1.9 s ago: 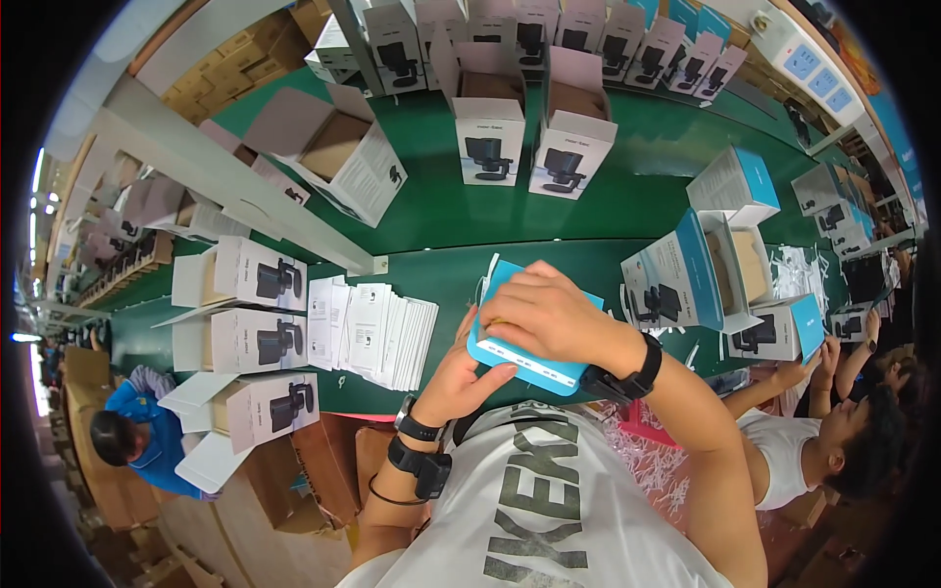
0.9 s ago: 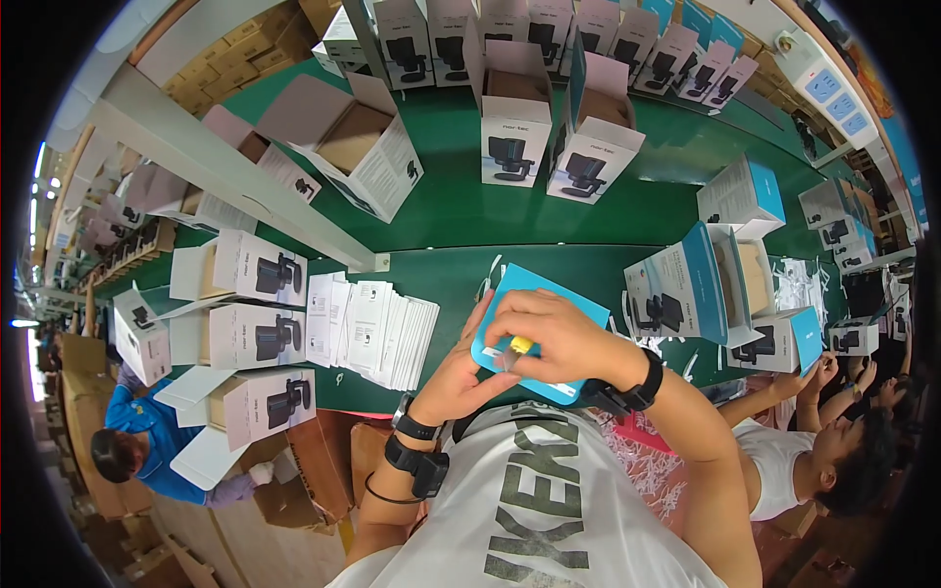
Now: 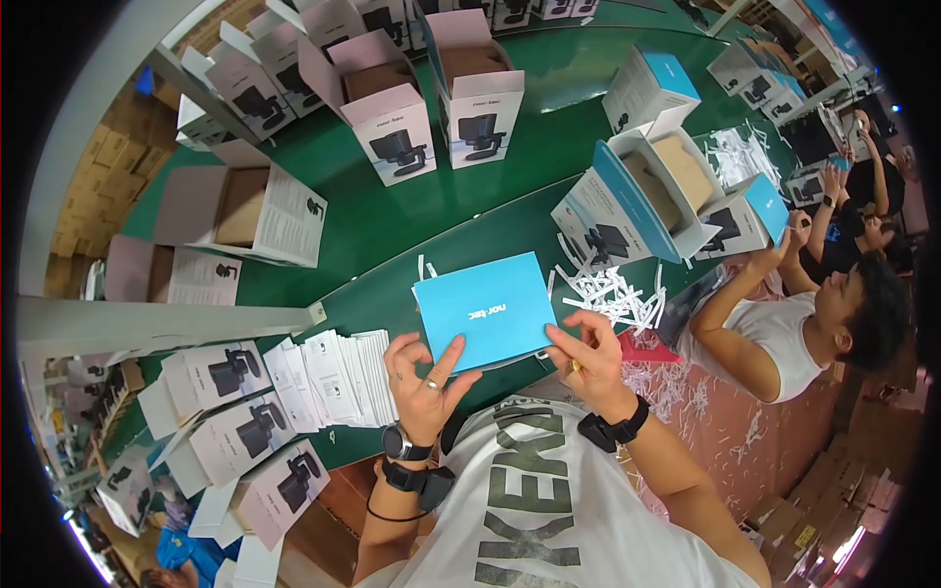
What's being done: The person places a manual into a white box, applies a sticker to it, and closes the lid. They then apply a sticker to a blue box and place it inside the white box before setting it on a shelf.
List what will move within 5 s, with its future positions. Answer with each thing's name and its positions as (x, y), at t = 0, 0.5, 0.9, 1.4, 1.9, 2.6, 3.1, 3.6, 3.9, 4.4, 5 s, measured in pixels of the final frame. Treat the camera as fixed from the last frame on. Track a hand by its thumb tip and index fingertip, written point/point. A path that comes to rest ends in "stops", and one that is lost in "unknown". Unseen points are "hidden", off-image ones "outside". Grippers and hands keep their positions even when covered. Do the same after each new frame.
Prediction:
white product box with blue lid: (487, 312) (476, 308) (483, 305) (431, 259) (362, 166) (350, 170) stops
white product box with blue lid: (390, 125) (390, 125) (390, 125) (390, 125) (390, 125) (454, 225) (491, 291) (471, 300) stops
small yellow-handled knife: (575, 365) (558, 371) (566, 352) (578, 311) (604, 349) hidden hidden (568, 322) (567, 343) (583, 298) (557, 262)
white folded manual: hidden hidden hidden hidden hidden hidden (326, 372) (323, 381) (337, 441) hidden hidden
left hand: (477, 376)/(461, 343) (515, 369)/(530, 307) (514, 356)/(515, 286) (433, 305)/(401, 240) (378, 141)/(355, 115) (415, 288)/(444, 264) (350, 376)/(322, 374) (327, 380)/(316, 377) (363, 418)/(238, 399) (471, 374)/(392, 313) unknown
right hand: (551, 351)/(551, 332) (538, 357)/(535, 339) (530, 347)/(535, 322) (558, 307)/(553, 296) (588, 347)/(580, 344) (570, 333)/(577, 292) (529, 307)/(542, 279) (539, 333)/(544, 292) (557, 353)/(550, 340) (552, 316)/(551, 303) (549, 265)/(551, 251)

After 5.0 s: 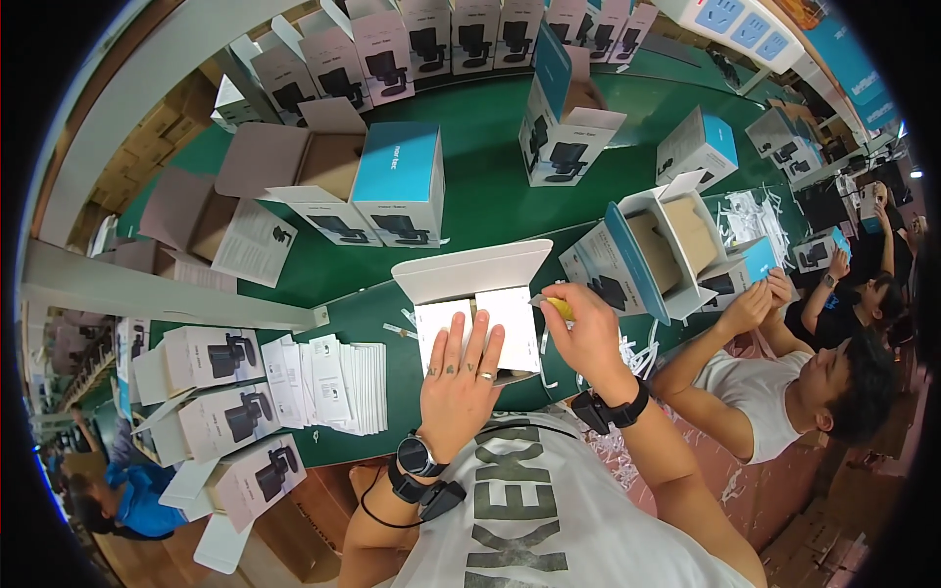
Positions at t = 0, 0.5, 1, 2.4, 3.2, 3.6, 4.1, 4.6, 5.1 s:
white product box with blue lid: (476, 328) (478, 325) (479, 326) (465, 325) (459, 348) (461, 355) (459, 350) (468, 352) (475, 344)
small yellow-handled knife: (556, 306) (558, 304) (589, 343) hidden (550, 378) (430, 356) (446, 373) (595, 378) (546, 394)
right hand: (548, 307)/(552, 295) (545, 305)/(550, 295) (560, 348)/(571, 341) (583, 315)/(592, 296) (525, 396)/(514, 362) (428, 368)/(412, 355) (439, 386)/(432, 382) (566, 389)/(563, 360) (520, 392)/(520, 368)

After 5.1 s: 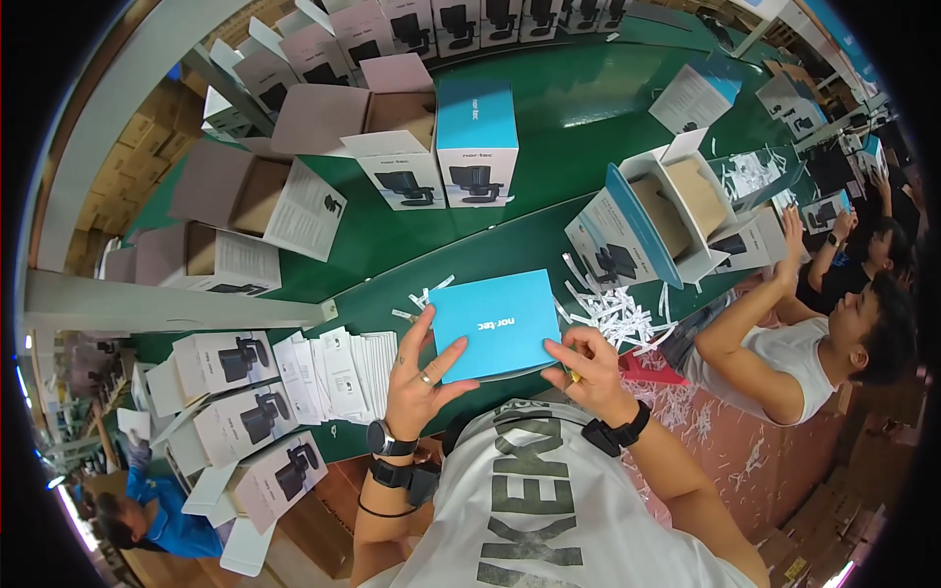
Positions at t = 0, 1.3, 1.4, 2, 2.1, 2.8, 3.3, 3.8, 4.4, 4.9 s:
white product box with blue lid: (496, 325) (502, 310) (498, 314) (342, 189) (378, 151) stops
white product box with blue lid: (398, 150) (398, 150) (398, 150) (398, 150) (398, 150) (425, 269) (464, 287) (454, 306) stops
small yellow-handled knife: (573, 375) (565, 361) (566, 357) (569, 335) (569, 332) (572, 308) (576, 334) (579, 355) (561, 317) (539, 273)
white folded manual: hidden hidden hidden hidden hidden hidden (339, 365) (320, 432) hidden hidden
left hand: (476, 386)/(464, 340) (504, 362)/(502, 294) (491, 370)/(491, 302) (347, 191)/(303, 184) (340, 186)/(294, 175) (390, 334)/(407, 315) (365, 373)/(345, 371) (336, 415)/(325, 407) (426, 358)/(371, 323) (498, 360)/(480, 297)
right hand: (546, 374)/(545, 349) (545, 350)/(539, 335) (551, 351)/(545, 336) (596, 359)/(591, 360) (599, 359)/(594, 360) (543, 322)/(551, 277) (517, 293)/(535, 287) (561, 363)/(560, 360) (545, 319)/(545, 306) (519, 278)/(527, 261)

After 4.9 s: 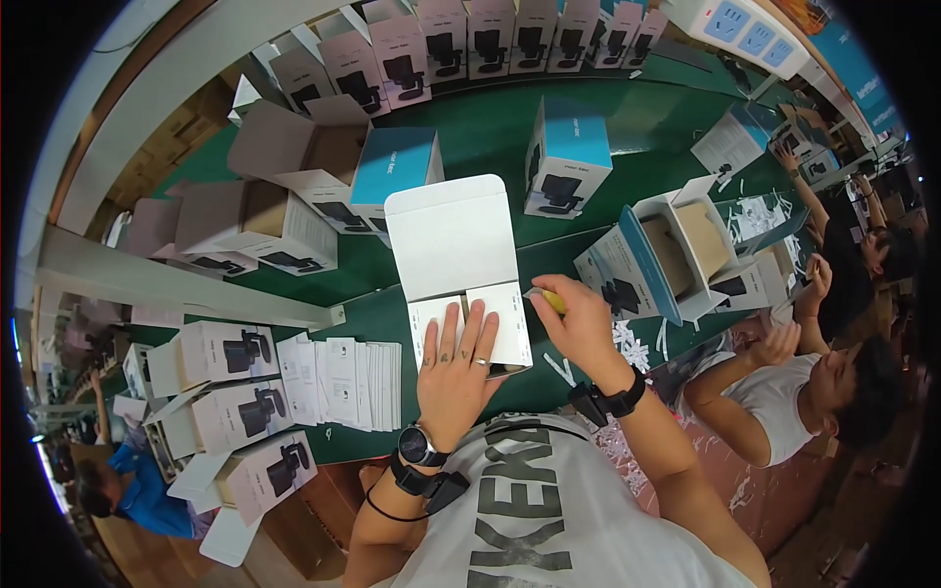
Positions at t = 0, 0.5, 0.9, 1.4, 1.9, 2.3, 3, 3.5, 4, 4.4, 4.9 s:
white product box with blue lid: (469, 323) (471, 323) (471, 323) (474, 325) (475, 327) (464, 329) (449, 336) (442, 356) (436, 359) (439, 350) (437, 351)
small yellow-handled knife: (551, 300) (552, 304) (546, 310) (585, 341) (452, 304) (420, 326) (557, 299) (485, 374) (433, 381) (401, 384) (557, 398)
left hand: (504, 377)/(495, 316) (504, 377)/(495, 316) (505, 375)/(495, 316) (507, 376)/(496, 319) (494, 378)/(493, 342) (478, 388)/(478, 356) (473, 393)/(469, 347) (436, 397)/(434, 366) (439, 401)/(440, 374) (431, 402)/(424, 375) (431, 402)/(405, 349)
right hand: (533, 302)/(541, 287) (535, 302)/(542, 292) (528, 310)/(536, 298) (569, 348)/(579, 337) (454, 311)/(447, 299) (416, 331)/(410, 319) (526, 298)/(533, 278) (466, 389)/(463, 372) (391, 381)/(388, 374) (402, 402)/(393, 385) (531, 403)/(530, 372)

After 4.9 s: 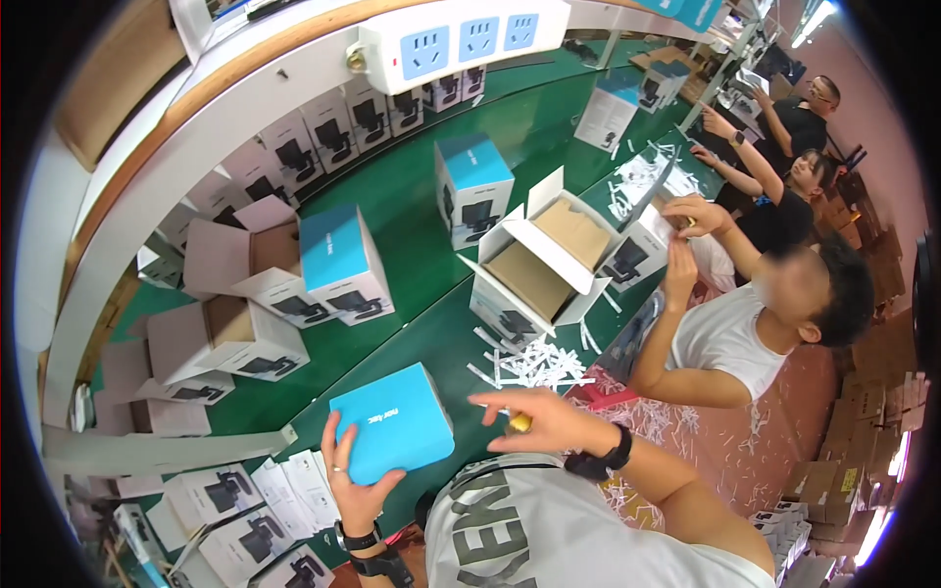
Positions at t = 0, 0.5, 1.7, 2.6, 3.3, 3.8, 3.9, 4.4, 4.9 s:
white product box with blue lid: (391, 423) (388, 413) (379, 418) (406, 236) (434, 212) stops
white product box with blue lid: (250, 338) (250, 338) (250, 338) (250, 338) (244, 323) (418, 392) (419, 397) (405, 416) (405, 416)
small yellow-handled knife: (516, 419) (472, 435) (461, 424) hidden hidden hidden hidden (531, 394) (509, 397)
white folded manual: hidden hidden hidden hidden hidden (299, 496) (299, 496) (281, 512) hidden
left hand: (407, 471)/(363, 433) (402, 461)/(372, 432) (397, 469)/(374, 412) (425, 250)/(383, 222) (292, 291)/(293, 276) (266, 479)/(249, 467) (300, 489)/(284, 488) (276, 524)/(269, 516) (370, 476)/(305, 451)
right hand: (495, 434)/(481, 408) (448, 435)/(434, 419) (439, 426)/(423, 417) (542, 410)/(537, 409) (529, 408)/(523, 407) (453, 376)/(453, 341) (458, 378)/(460, 346) (522, 405)/(513, 391) (499, 407)/(490, 389)

